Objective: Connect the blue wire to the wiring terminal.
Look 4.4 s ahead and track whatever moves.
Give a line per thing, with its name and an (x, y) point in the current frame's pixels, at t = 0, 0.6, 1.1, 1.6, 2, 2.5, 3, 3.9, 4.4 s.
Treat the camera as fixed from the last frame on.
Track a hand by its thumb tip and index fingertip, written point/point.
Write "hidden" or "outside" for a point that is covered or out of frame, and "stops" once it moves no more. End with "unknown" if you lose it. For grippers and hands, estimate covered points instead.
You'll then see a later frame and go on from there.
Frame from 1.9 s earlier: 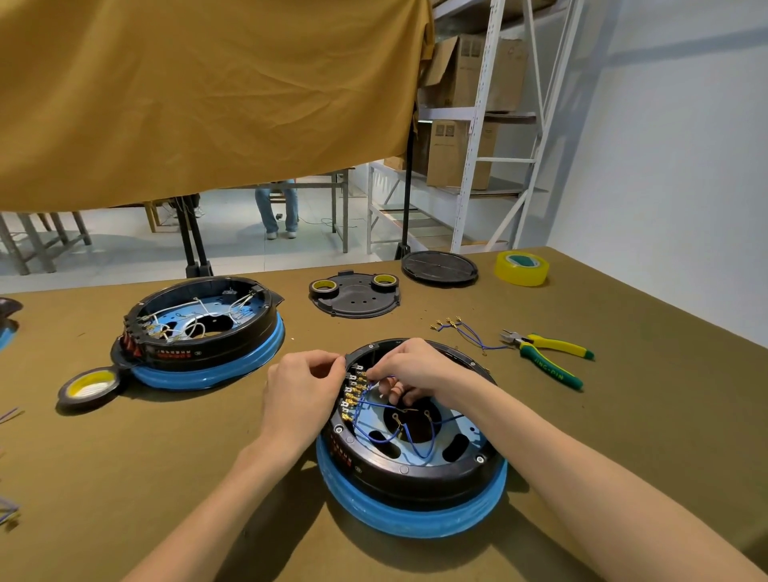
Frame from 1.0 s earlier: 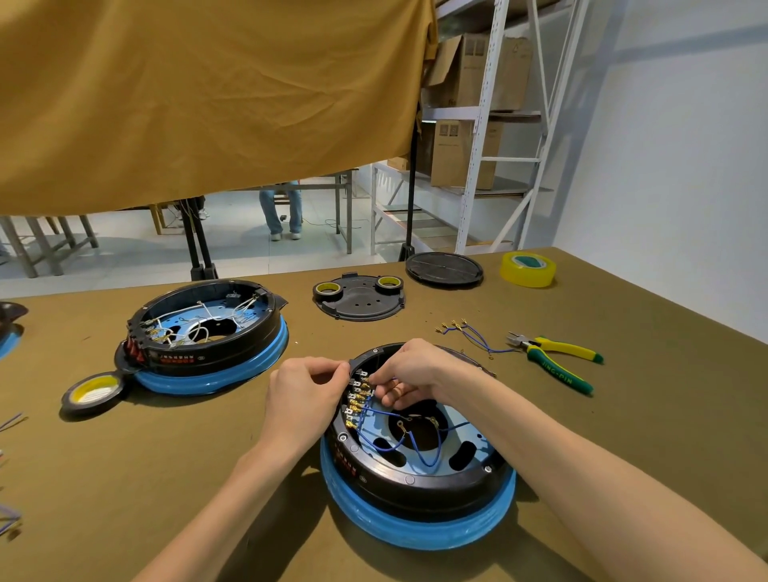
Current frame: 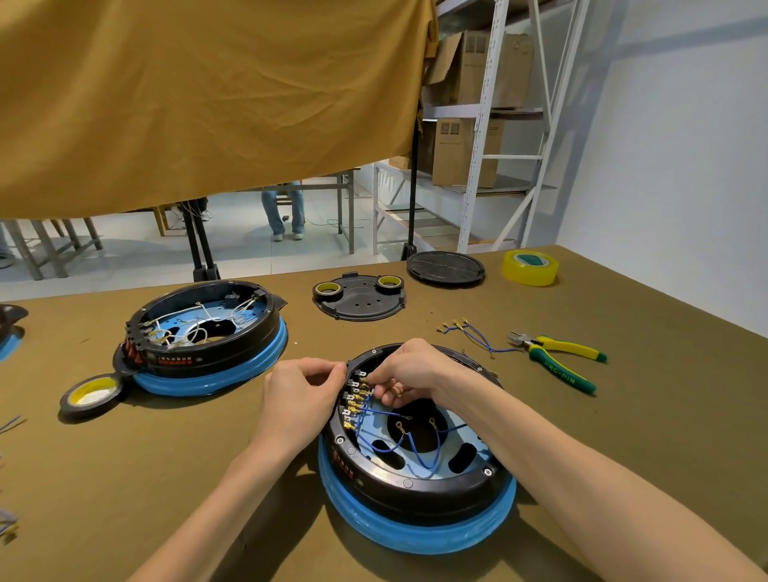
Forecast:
short blue wire with brass connectors: (372, 395) (371, 395) (370, 395) (371, 396) (379, 384) (385, 386) (385, 386) (386, 386) hidden
left hand: (341, 363)/(348, 366) (341, 363)/(347, 363) (340, 364)/(345, 365) (342, 365)/(349, 366) (342, 364)/(354, 367) (344, 364)/(349, 370) (340, 363)/(350, 376) (341, 365)/(350, 377) (333, 379)/(346, 372)
right hand: (370, 381)/(371, 386) (368, 382)/(368, 388) (366, 384)/(368, 387) (366, 382)/(368, 390) (353, 393)/(358, 391) (363, 389)/(361, 385) (361, 388)/(361, 386) (364, 391)/(361, 387) (356, 389)/(358, 387)

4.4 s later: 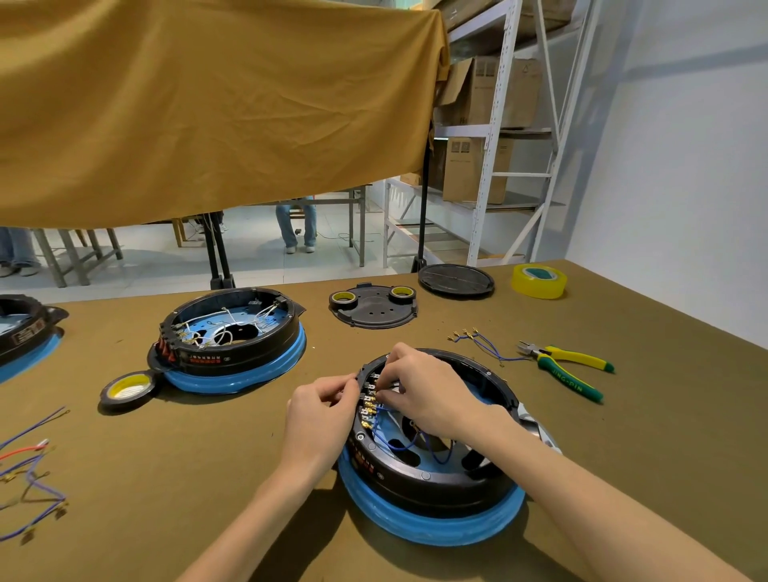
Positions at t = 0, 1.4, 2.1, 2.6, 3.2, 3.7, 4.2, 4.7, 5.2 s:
right hand: (373, 388)/(374, 387) (388, 365)/(387, 370) (380, 378)/(380, 382) (376, 390)/(378, 389) (375, 389)/(376, 387) (374, 396)/(375, 401) (375, 404)/(380, 408) (380, 394)/(381, 393) (383, 395)/(384, 396)

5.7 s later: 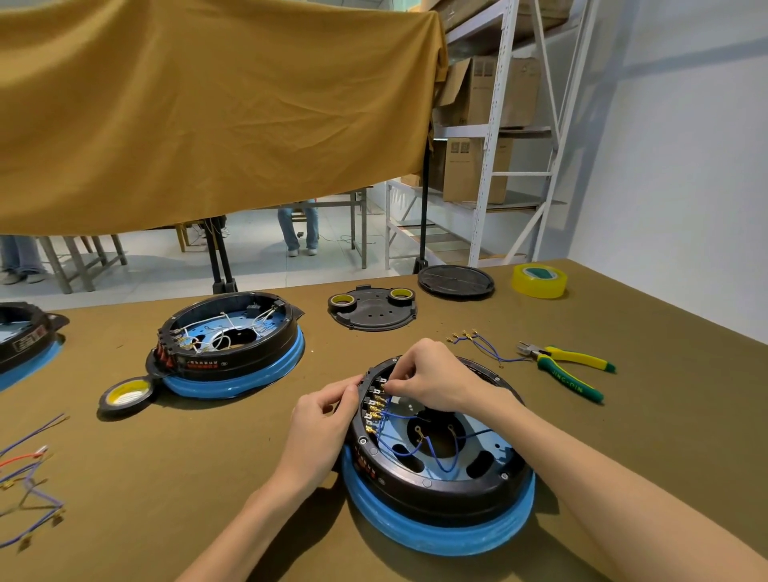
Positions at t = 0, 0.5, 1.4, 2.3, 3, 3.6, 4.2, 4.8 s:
short blue wire with brass connectors: (394, 392) (410, 396) (423, 387) (423, 387) (423, 387) hidden hidden hidden
short blue wire with brass connectors: (500, 356) (500, 356) (486, 345) (457, 318) (419, 346) (425, 398) hidden hidden
left hand: (353, 386)/(363, 372) (359, 380)/(365, 363) (371, 382)/(376, 367) (374, 368)/(369, 343) (389, 331)/(388, 326) (387, 367)/(391, 368) (355, 383)/(367, 384) (349, 384)/(367, 389)
right hand: (384, 381)/(388, 389) (418, 396)/(418, 398) (480, 352)/(483, 352) (447, 312)/(443, 314) (423, 355)/(415, 346) (397, 378)/(395, 386) (385, 414)/(386, 426) (380, 405)/(386, 417)

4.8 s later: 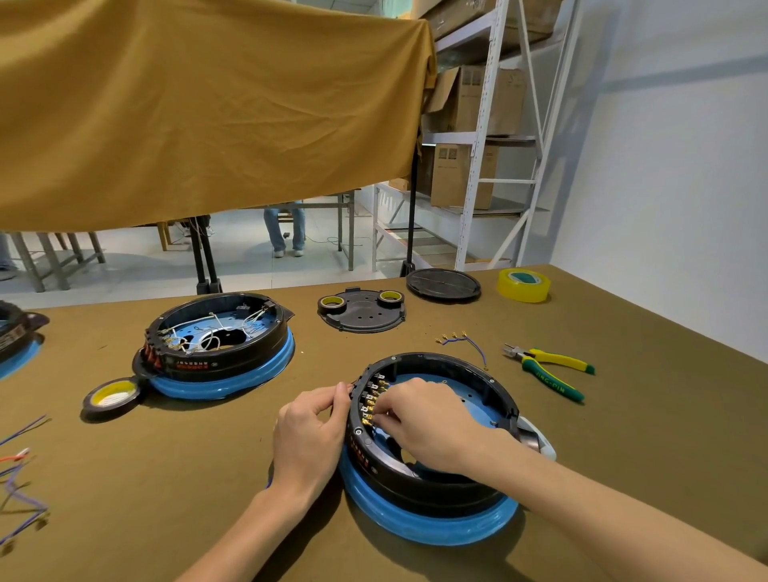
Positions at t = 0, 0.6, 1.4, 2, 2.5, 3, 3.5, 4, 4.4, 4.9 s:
short blue wire with brass connectors: hidden hidden (388, 414) hidden hidden hidden hidden (413, 407) (443, 429) (435, 423)
left hand: (342, 385)/(359, 390) (345, 389)/(353, 393) (342, 392)/(355, 392) (344, 396)/(357, 399) (346, 398)/(350, 405) (349, 397)/(353, 408) (349, 399)/(353, 408) (372, 393)/(376, 389) (417, 413)/(416, 398) (411, 423)/(399, 429)
right hand: (372, 405)/(377, 417) (369, 402)/(372, 412) (379, 409)/(382, 413) (365, 406)/(369, 414) (367, 414)/(371, 422) (364, 413)/(373, 421) (364, 411)/(367, 415) (421, 378)/(423, 388) (458, 408)/(454, 414) (445, 402)/(436, 397)

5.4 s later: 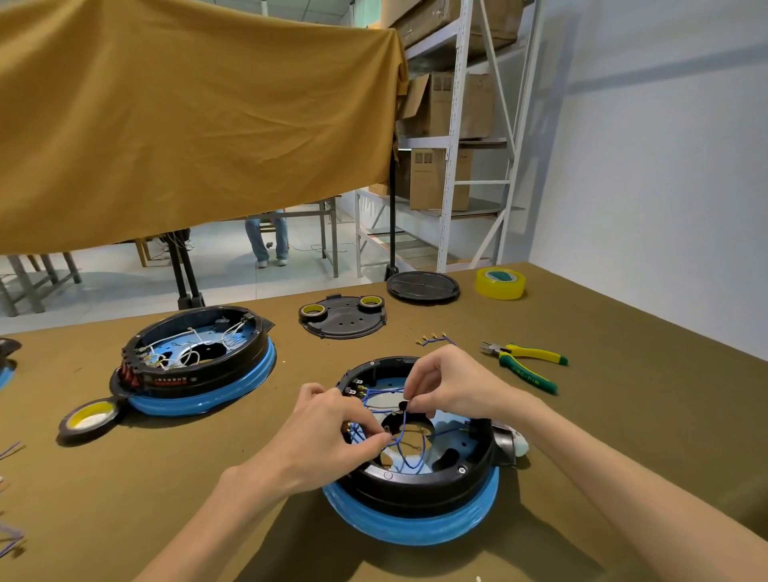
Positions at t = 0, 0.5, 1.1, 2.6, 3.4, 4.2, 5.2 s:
short blue wire with brass connectors: hidden hidden hidden (445, 351) (428, 369) (419, 368) (405, 390)
left hand: (393, 429)/(382, 437) (395, 435)/(400, 439) (388, 403)/(395, 391) (344, 387)/(375, 385) (412, 365)/(418, 364) (421, 385)/(429, 354) (431, 387)/(433, 383)
right hand: (409, 403)/(407, 399) (405, 408)/(406, 398) (406, 395)/(406, 401) (442, 362)/(446, 366) (436, 358)/(429, 360) (440, 388)/(431, 371) (468, 360)/(462, 359)

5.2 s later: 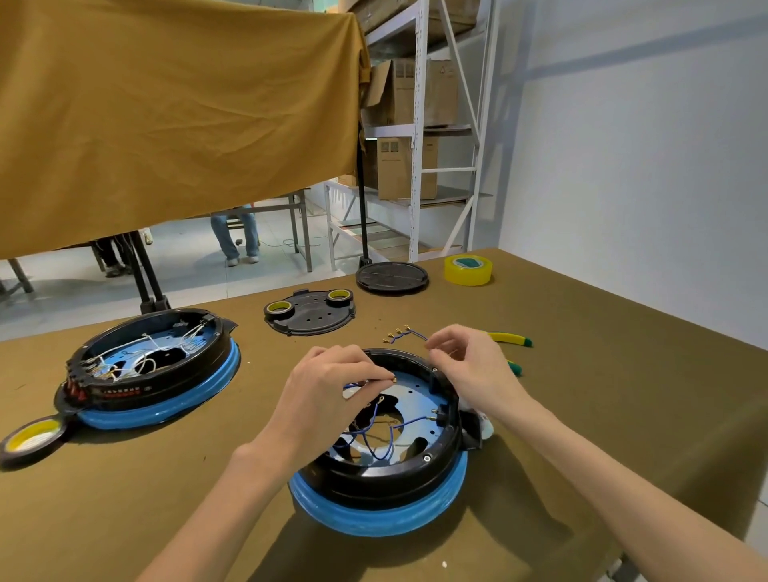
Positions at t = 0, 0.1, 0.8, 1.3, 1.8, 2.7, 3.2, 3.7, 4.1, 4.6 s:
round black and blue appliance base: (379, 446) (380, 446) (329, 459) stops
short blue wire with brass connectors: (366, 384) (370, 386) (374, 407) stops
left hand: (391, 380)/(395, 374) (393, 385)/(397, 380) (388, 398)/(392, 401) (390, 402)/(393, 405) (391, 403)/(390, 406) (392, 405)/(389, 413) (389, 405)/(390, 412) (380, 407)/(382, 414) stops
right hand: (431, 349)/(426, 348) (425, 359)/(421, 360) (388, 366)/(380, 359) stops

